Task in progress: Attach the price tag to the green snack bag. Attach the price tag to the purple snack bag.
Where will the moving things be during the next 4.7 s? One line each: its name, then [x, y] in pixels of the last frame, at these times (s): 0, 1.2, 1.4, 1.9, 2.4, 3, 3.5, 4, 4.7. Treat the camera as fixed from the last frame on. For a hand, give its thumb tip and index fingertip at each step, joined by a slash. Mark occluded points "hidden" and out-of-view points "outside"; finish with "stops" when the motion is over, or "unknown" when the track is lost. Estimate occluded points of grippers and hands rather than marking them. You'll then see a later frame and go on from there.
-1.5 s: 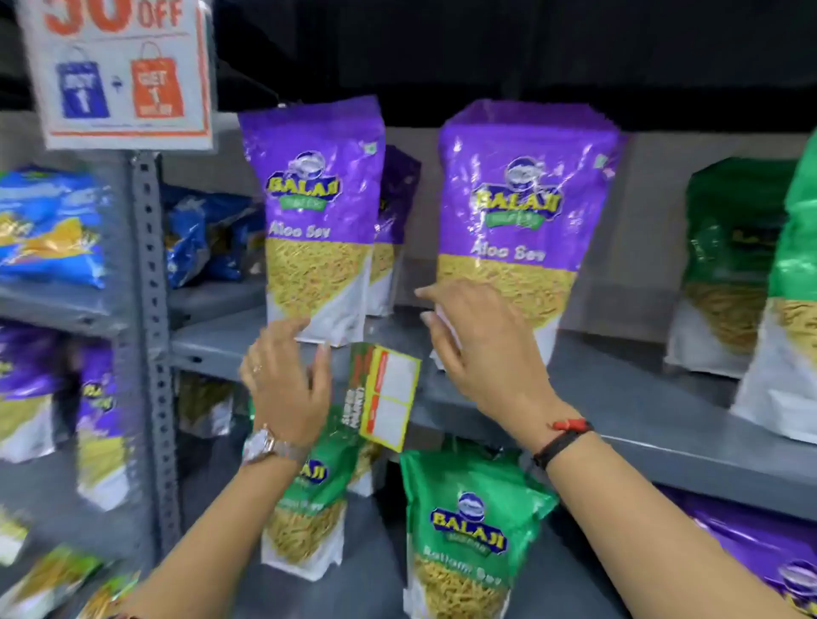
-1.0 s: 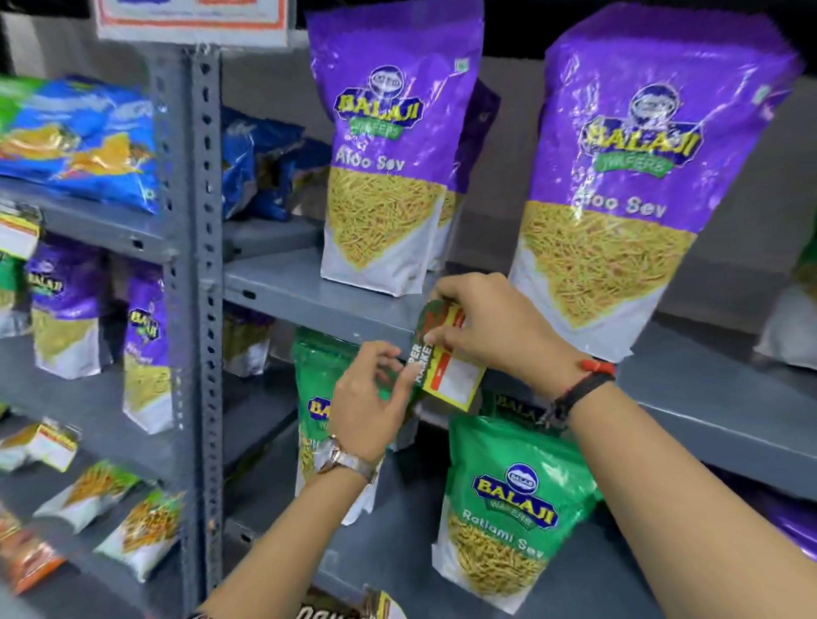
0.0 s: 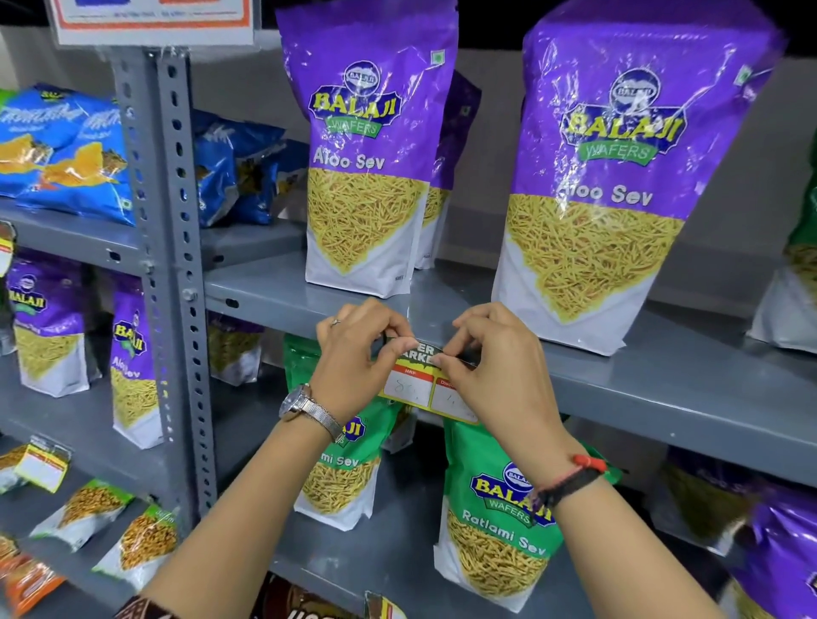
yellow and green price tag: [383, 609] [383, 609] outside outside outside outside outside outside outside
left hand: [420, 337]/[413, 337] [336, 564]/[320, 561] outside outside [369, 596]/[361, 596] [374, 596]/[365, 593] [374, 600]/[363, 601] [375, 601]/[382, 564] [507, 605]/[509, 590]
right hand: [434, 362]/[444, 362] [388, 599]/[387, 560] [380, 613]/[372, 576] [386, 611]/[376, 604] outside/[388, 613] [386, 614]/[394, 617] [389, 610]/[398, 601] [387, 614]/[397, 592] outside

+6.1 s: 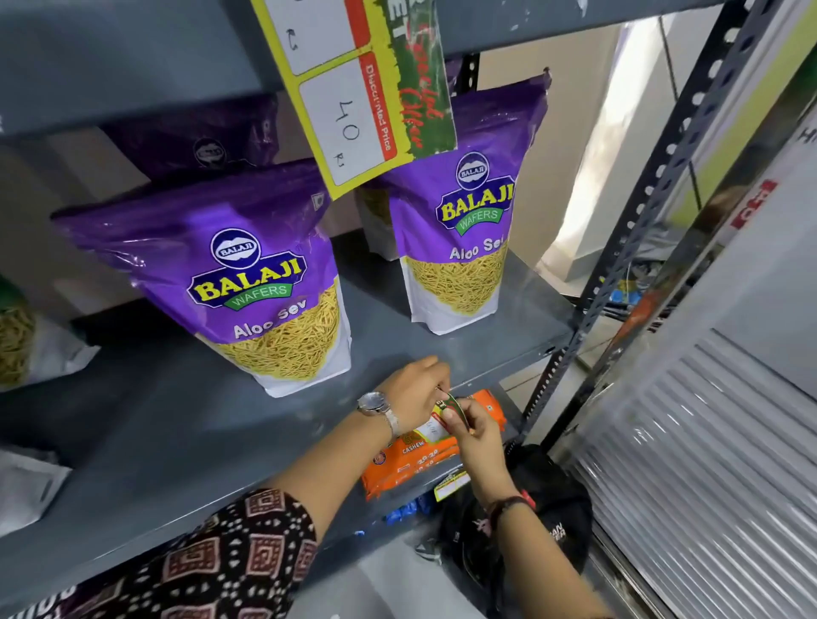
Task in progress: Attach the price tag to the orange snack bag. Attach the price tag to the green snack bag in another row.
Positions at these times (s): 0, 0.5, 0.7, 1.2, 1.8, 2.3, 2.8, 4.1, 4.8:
yellow and green price tag: [442, 417] [435, 427] [435, 424] [435, 424] [437, 423] [382, 549] hidden hidden hidden
yellow and green price tag: [361, 70] [361, 70] [361, 70] [361, 70] [361, 70] [361, 70] [393, 135] [408, 127] [406, 127]
left hand: [436, 388]/[437, 390] [412, 407]/[411, 414] [410, 408]/[411, 415] [417, 407]/[419, 376] [416, 398]/[424, 381] [382, 69]/[486, 31] outside outside outside
right hand: [441, 407]/[441, 414] [442, 409]/[449, 400] [438, 404]/[452, 401] [441, 408]/[447, 372] [450, 390]/[447, 360] [527, 102]/[494, 80] [409, 48]/[430, 26] outside outside

